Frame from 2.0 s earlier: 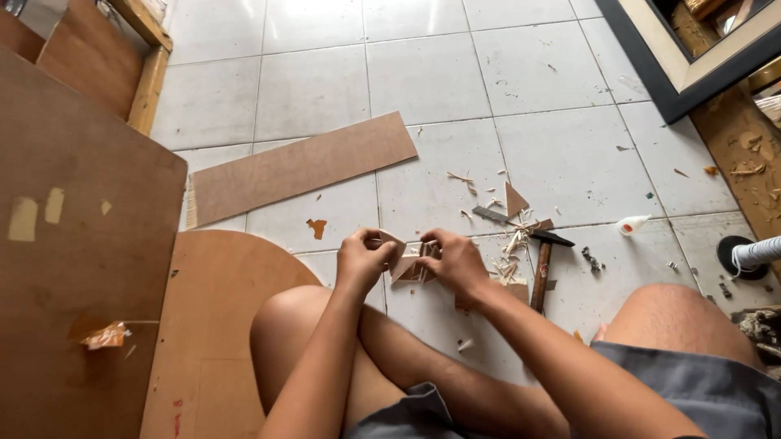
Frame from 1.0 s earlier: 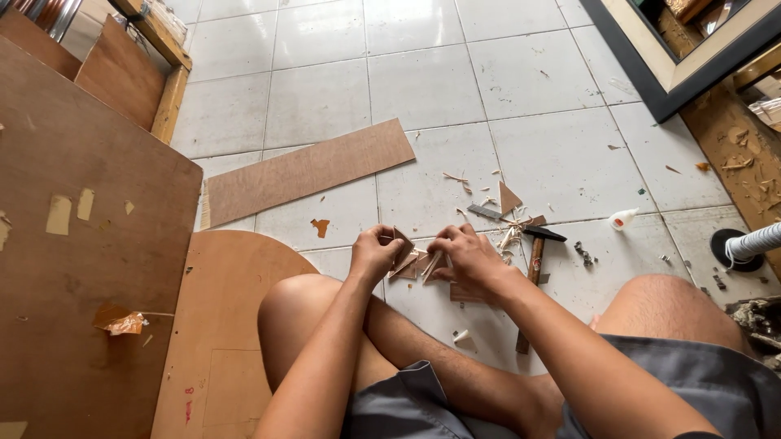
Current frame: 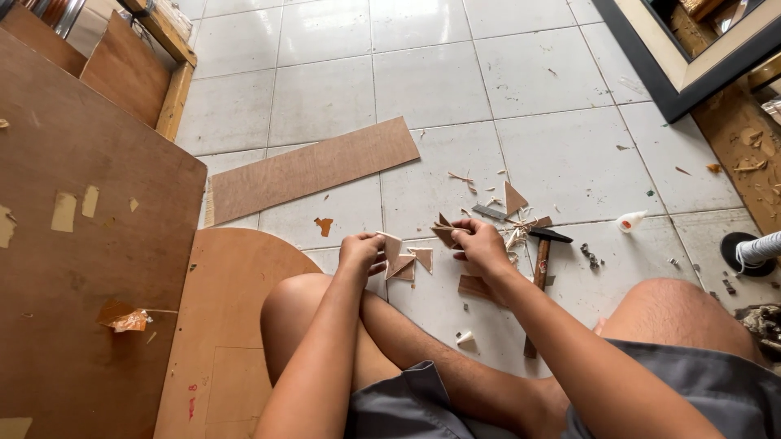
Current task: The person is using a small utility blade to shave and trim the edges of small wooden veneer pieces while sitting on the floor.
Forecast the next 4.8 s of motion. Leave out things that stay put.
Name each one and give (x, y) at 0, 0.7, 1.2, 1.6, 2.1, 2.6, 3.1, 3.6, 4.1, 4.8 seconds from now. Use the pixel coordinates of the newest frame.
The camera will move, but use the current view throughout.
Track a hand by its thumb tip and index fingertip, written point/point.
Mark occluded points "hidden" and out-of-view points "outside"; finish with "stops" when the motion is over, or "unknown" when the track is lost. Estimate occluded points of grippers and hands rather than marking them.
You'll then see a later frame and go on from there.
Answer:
small metal utility blade: (489, 213) (489, 213) (489, 213) (476, 224) (478, 212) (463, 207) (462, 207) (460, 206) (466, 198) (457, 209)
triangular wood veneer piece: (514, 200) (501, 194) (444, 189) (432, 181) (435, 177) (436, 195) (438, 191) (435, 185) (442, 188) (439, 198)
small bunch of veneer triangles: (444, 232) (417, 260) stops
left hand: (381, 239)/(380, 238) (441, 228)/(438, 224) (433, 186)/(455, 225) (446, 196)/(443, 214) (446, 203)/(444, 203) (438, 218)/(442, 220) (437, 213)/(441, 218) (449, 208)/(456, 202) (440, 201)/(448, 215) (434, 214)/(442, 222)
right hand: (453, 233)/(453, 225) (501, 207)/(509, 193) (463, 205)/(460, 200) (477, 231)/(479, 214) (475, 219)/(478, 217) (465, 212)/(461, 199) (455, 218)/(449, 220) (458, 204)/(461, 210) (464, 194)/(463, 205) (460, 209)/(455, 209)

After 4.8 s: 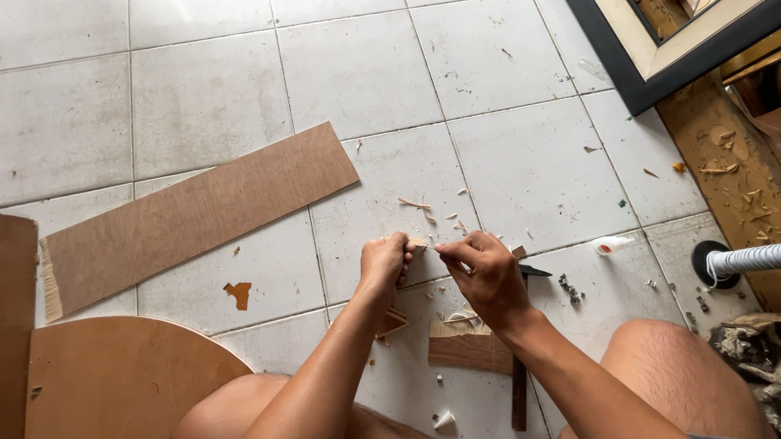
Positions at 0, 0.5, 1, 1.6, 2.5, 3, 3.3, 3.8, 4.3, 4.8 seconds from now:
small metal utility blade: (436, 246) (433, 247) (420, 245) (418, 232) (433, 236) (431, 241) (431, 243) (419, 238) stops
right hand: (443, 252)/(437, 252) (442, 251)/(438, 259) (431, 247)/(429, 257) (424, 236)/(424, 238) (436, 241)/(439, 238) (443, 245)/(439, 252) (439, 246)/(436, 255) (430, 240)/(430, 249) (432, 235)/(430, 245) (443, 236)/(437, 246)

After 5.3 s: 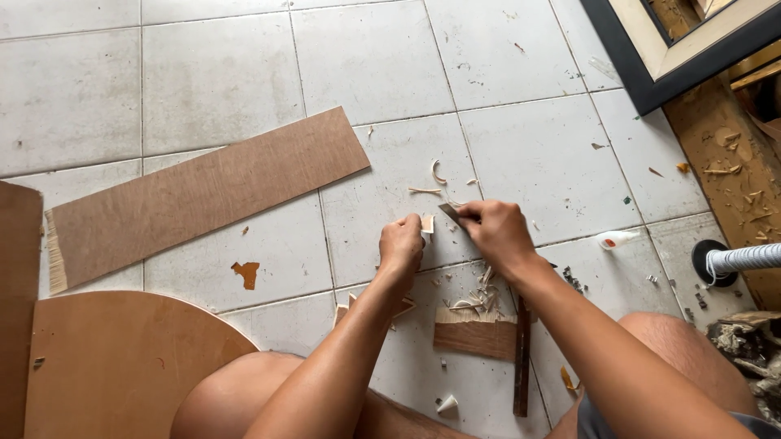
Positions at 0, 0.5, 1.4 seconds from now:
small metal utility blade: (450, 212) (462, 225) hidden
triangular wood veneer piece: (426, 224) (449, 221) (454, 219)
left hand: (415, 225)/(425, 237) (444, 216)/(443, 228) (446, 211)/(438, 225)
right hand: (461, 221)/(454, 220) (467, 206)/(465, 216) (471, 200)/(483, 217)

